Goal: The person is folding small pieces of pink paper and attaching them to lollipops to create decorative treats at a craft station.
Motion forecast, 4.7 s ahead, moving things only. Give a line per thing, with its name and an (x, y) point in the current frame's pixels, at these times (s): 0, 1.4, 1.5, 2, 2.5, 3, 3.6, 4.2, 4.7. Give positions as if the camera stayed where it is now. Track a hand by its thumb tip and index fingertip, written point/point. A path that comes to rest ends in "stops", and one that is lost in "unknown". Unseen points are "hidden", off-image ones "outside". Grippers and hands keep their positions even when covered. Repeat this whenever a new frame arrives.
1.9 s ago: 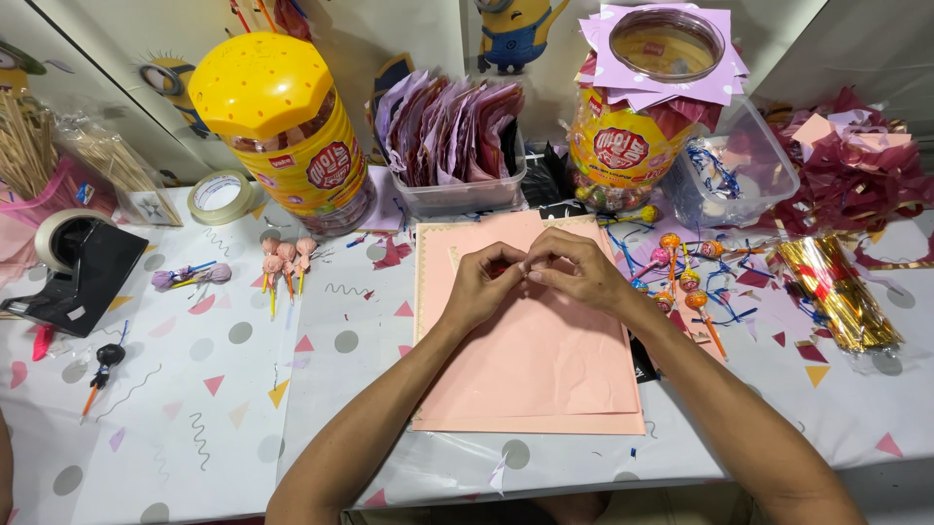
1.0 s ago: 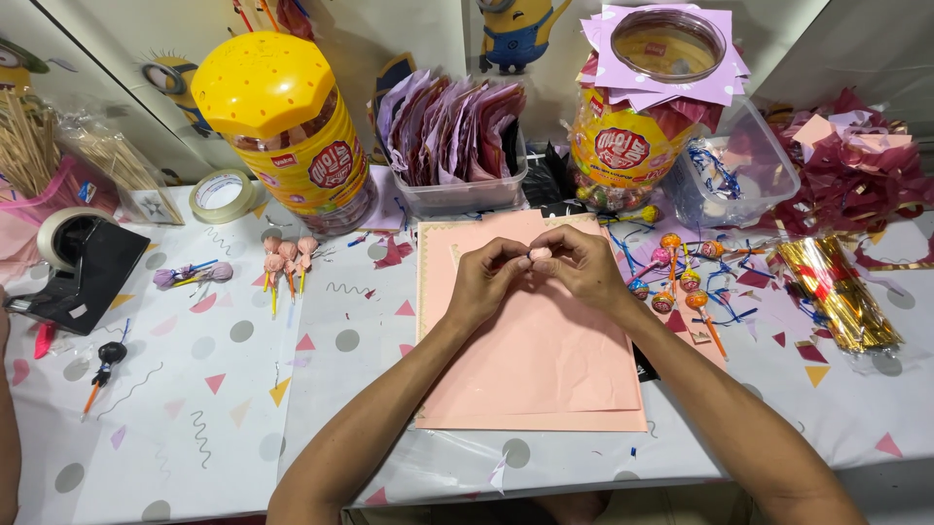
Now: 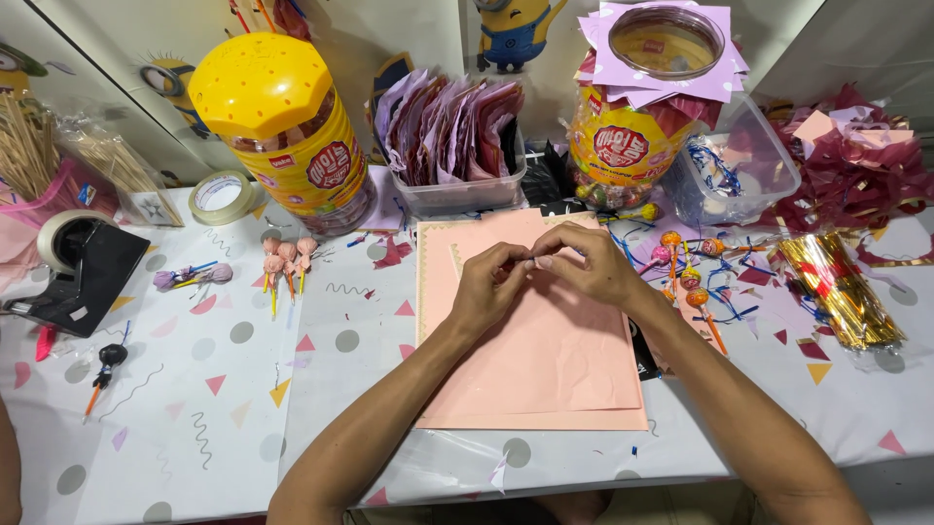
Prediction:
pink paper-wrapped lollipop with red stick: (533, 261) (523, 242) (527, 238) (524, 256) (516, 245) (510, 241) stops
left hand: (530, 264)/(532, 259) (511, 245)/(513, 237) (506, 241)/(517, 240) (520, 262)/(517, 252) (514, 250)/(514, 229) (512, 247)/(505, 225) (521, 252)/(512, 227) (515, 249)/(503, 226) (518, 250)/(501, 224)
right hand: (538, 260)/(535, 255) (520, 249)/(517, 222) (524, 247)/(521, 219) (527, 263)/(512, 231) (521, 261)/(524, 251) (521, 257)/(511, 263) (524, 255)/(521, 257) (517, 261)/(512, 267) (518, 262)/(525, 260)

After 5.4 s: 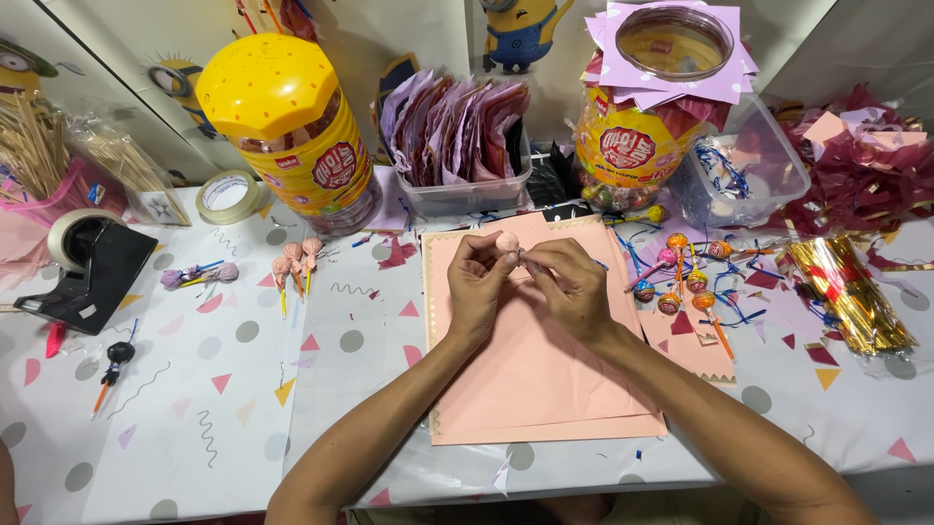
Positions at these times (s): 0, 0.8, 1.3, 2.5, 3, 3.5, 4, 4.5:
pink paper-wrapped lollipop with red stick: (509, 246) (525, 260) (526, 260) (515, 254) (526, 259) stops
left hand: (515, 254)/(501, 236) (531, 259)/(519, 243) (530, 262)/(516, 247) (518, 254)/(498, 244) (529, 261)/(515, 245) (527, 261)/(513, 244) (528, 256)/(522, 244) (532, 260)/(524, 245)
right hand: (527, 264)/(519, 261) (543, 256)/(534, 260) (536, 259)/(539, 258) (538, 265)/(529, 255) (540, 260)/(540, 261) (539, 261)/(534, 264) (544, 258)/(542, 262) (541, 260)/(541, 261)

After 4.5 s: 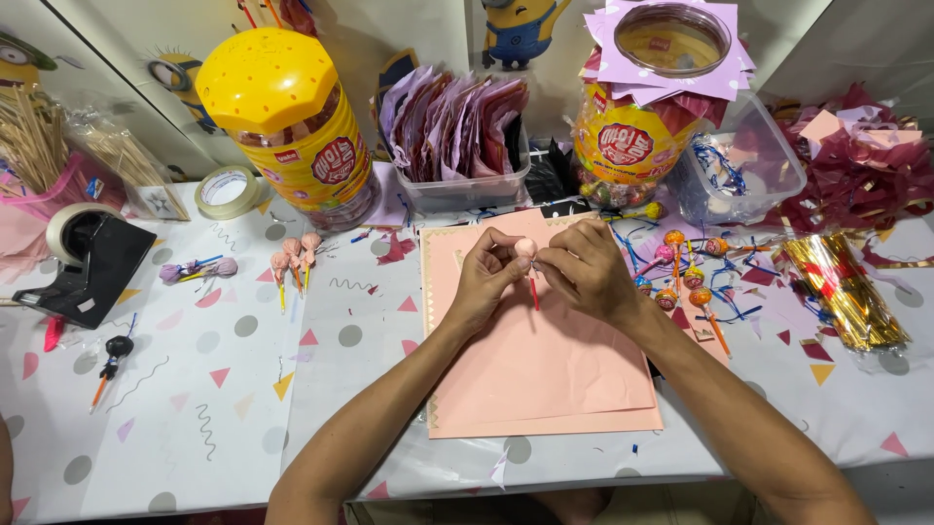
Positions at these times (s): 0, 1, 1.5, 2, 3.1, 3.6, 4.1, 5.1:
pink paper-wrapped lollipop with red stick: (527, 257) (503, 250) (510, 251) (501, 247) (380, 238) (340, 236) stops
left hand: (530, 257)/(523, 241) (519, 253)/(502, 233) (529, 258)/(505, 237) (521, 253)/(501, 233) (382, 255)/(368, 235) (340, 253)/(311, 222) (298, 264)/(275, 225) (516, 247)/(512, 246)
right hand: (540, 256)/(540, 257) (517, 268)/(515, 256) (529, 260)/(523, 253) (515, 267)/(513, 265) (507, 278)/(500, 276) (506, 282)/(498, 283) (537, 272)/(532, 242) (553, 244)/(554, 243)

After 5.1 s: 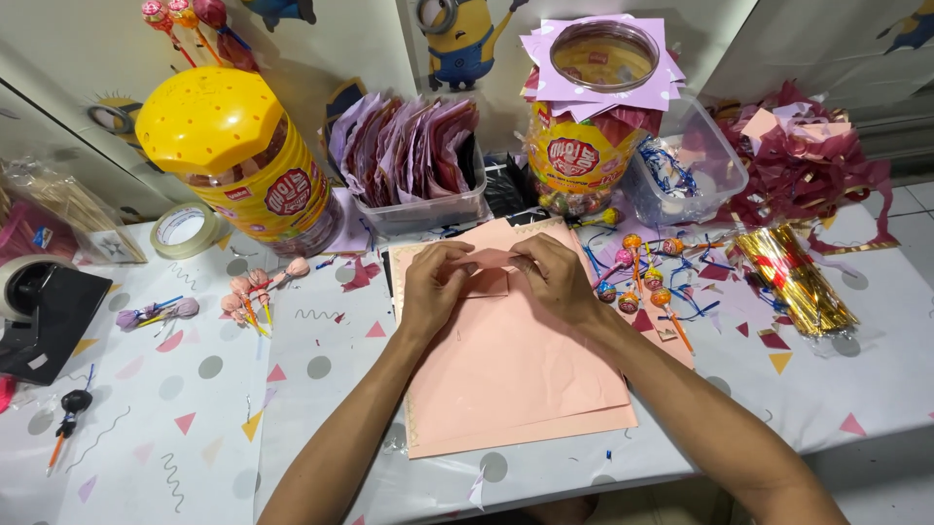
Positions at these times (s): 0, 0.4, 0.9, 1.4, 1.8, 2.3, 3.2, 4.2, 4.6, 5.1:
small pink paper square: (486, 264) (446, 246) (468, 245) (467, 237) (476, 256) (467, 264) (475, 262) (464, 264) stops
yellow lollipop with yellow stick: (609, 217) (607, 214) (574, 211) (472, 256) (489, 257) (485, 263) (487, 264) (481, 263) stops
left hand: (475, 265)/(470, 265) (427, 251)/(418, 229) (442, 250)/(434, 247) (445, 257)/(459, 256) (468, 262)/(461, 236) (476, 265)/(470, 258) (479, 263)/(472, 242) (471, 260)/(457, 227) stops
right hand: (511, 259)/(511, 259) (616, 223)/(603, 210) (564, 211)/(570, 210) (477, 262)/(470, 258) (492, 250)/(489, 244) (478, 268)/(479, 260) (478, 264)/(480, 269) (478, 260)/(478, 260) stops

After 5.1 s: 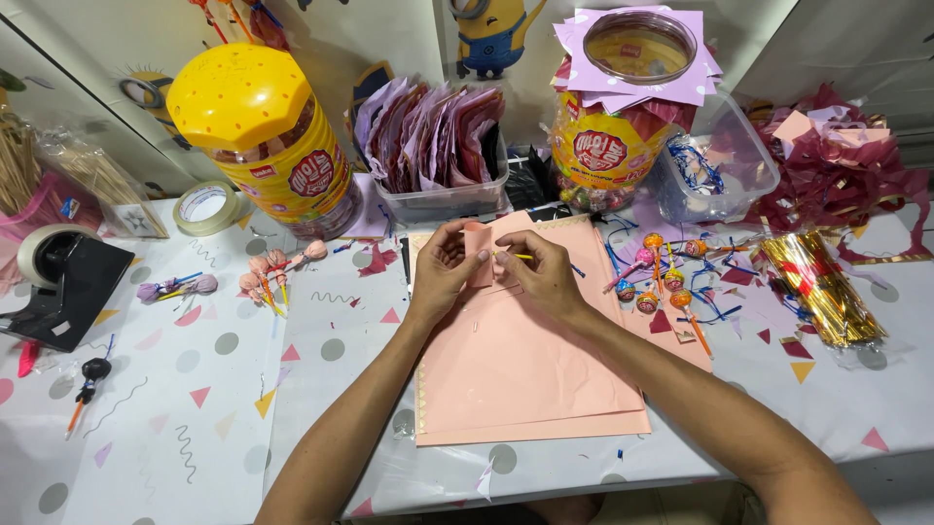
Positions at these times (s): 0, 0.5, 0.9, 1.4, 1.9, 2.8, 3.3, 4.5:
small pink paper square: (477, 254) (486, 256) (485, 255) (489, 252) (490, 253) (504, 230) (490, 246) (488, 255)
yellow lollipop with yellow stick: (496, 255) (500, 255) hidden hidden hidden hidden (525, 213) (513, 252)
left hand: (490, 252)/(476, 216) (498, 262)/(480, 216) (488, 253)/(475, 214) (489, 253)/(473, 212) (492, 254)/(474, 214) (463, 241)/(482, 217) (470, 235)/(479, 225) (473, 249)/(480, 239)
right hand: (496, 256)/(494, 248) (496, 255)/(495, 255) (490, 257)/(491, 260) (487, 259)/(490, 254) (491, 257)/(490, 259) (510, 235)/(507, 236) (533, 225)/(526, 222) (494, 261)/(507, 248)

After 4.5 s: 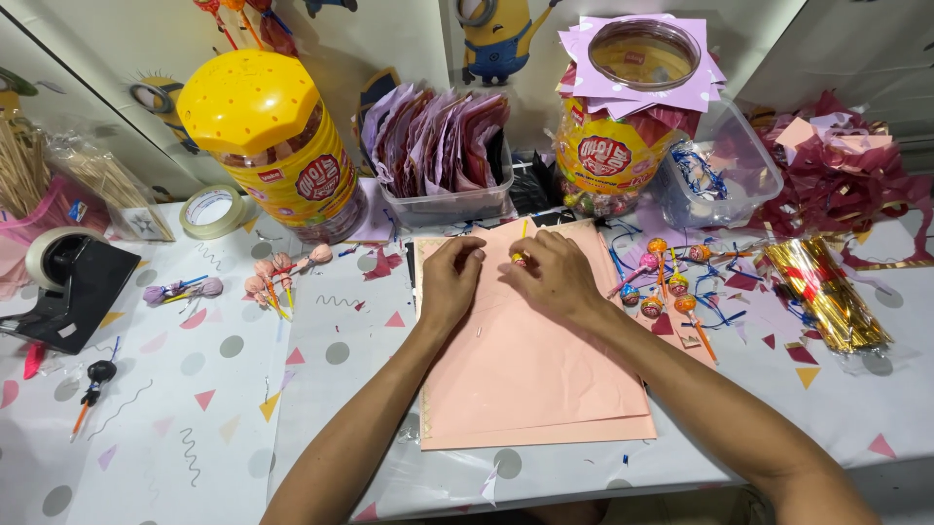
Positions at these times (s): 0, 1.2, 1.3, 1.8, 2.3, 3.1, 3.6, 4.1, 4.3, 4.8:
yellow lollipop with yellow stick: (518, 257) (505, 258) (505, 259) (504, 260) (506, 260) (507, 261) (511, 267) (517, 261) (519, 261) (771, 105)
left hand: (478, 253)/(484, 244) (496, 255)/(499, 257) (499, 258)/(498, 257) (499, 261)/(502, 258) (500, 267)/(499, 268) (500, 262)/(505, 257) (490, 259)/(495, 264) (500, 260)/(501, 258) (501, 262)/(504, 259) (480, 248)/(487, 269)
right hand: (499, 266)/(512, 253) (510, 269)/(500, 262) (507, 268)/(499, 268) (510, 264)/(502, 263) (507, 266)/(515, 271) (512, 266)/(508, 268) (511, 267)/(504, 268) (508, 264)/(502, 256) (511, 263)/(505, 258) (750, 106)/(752, 114)

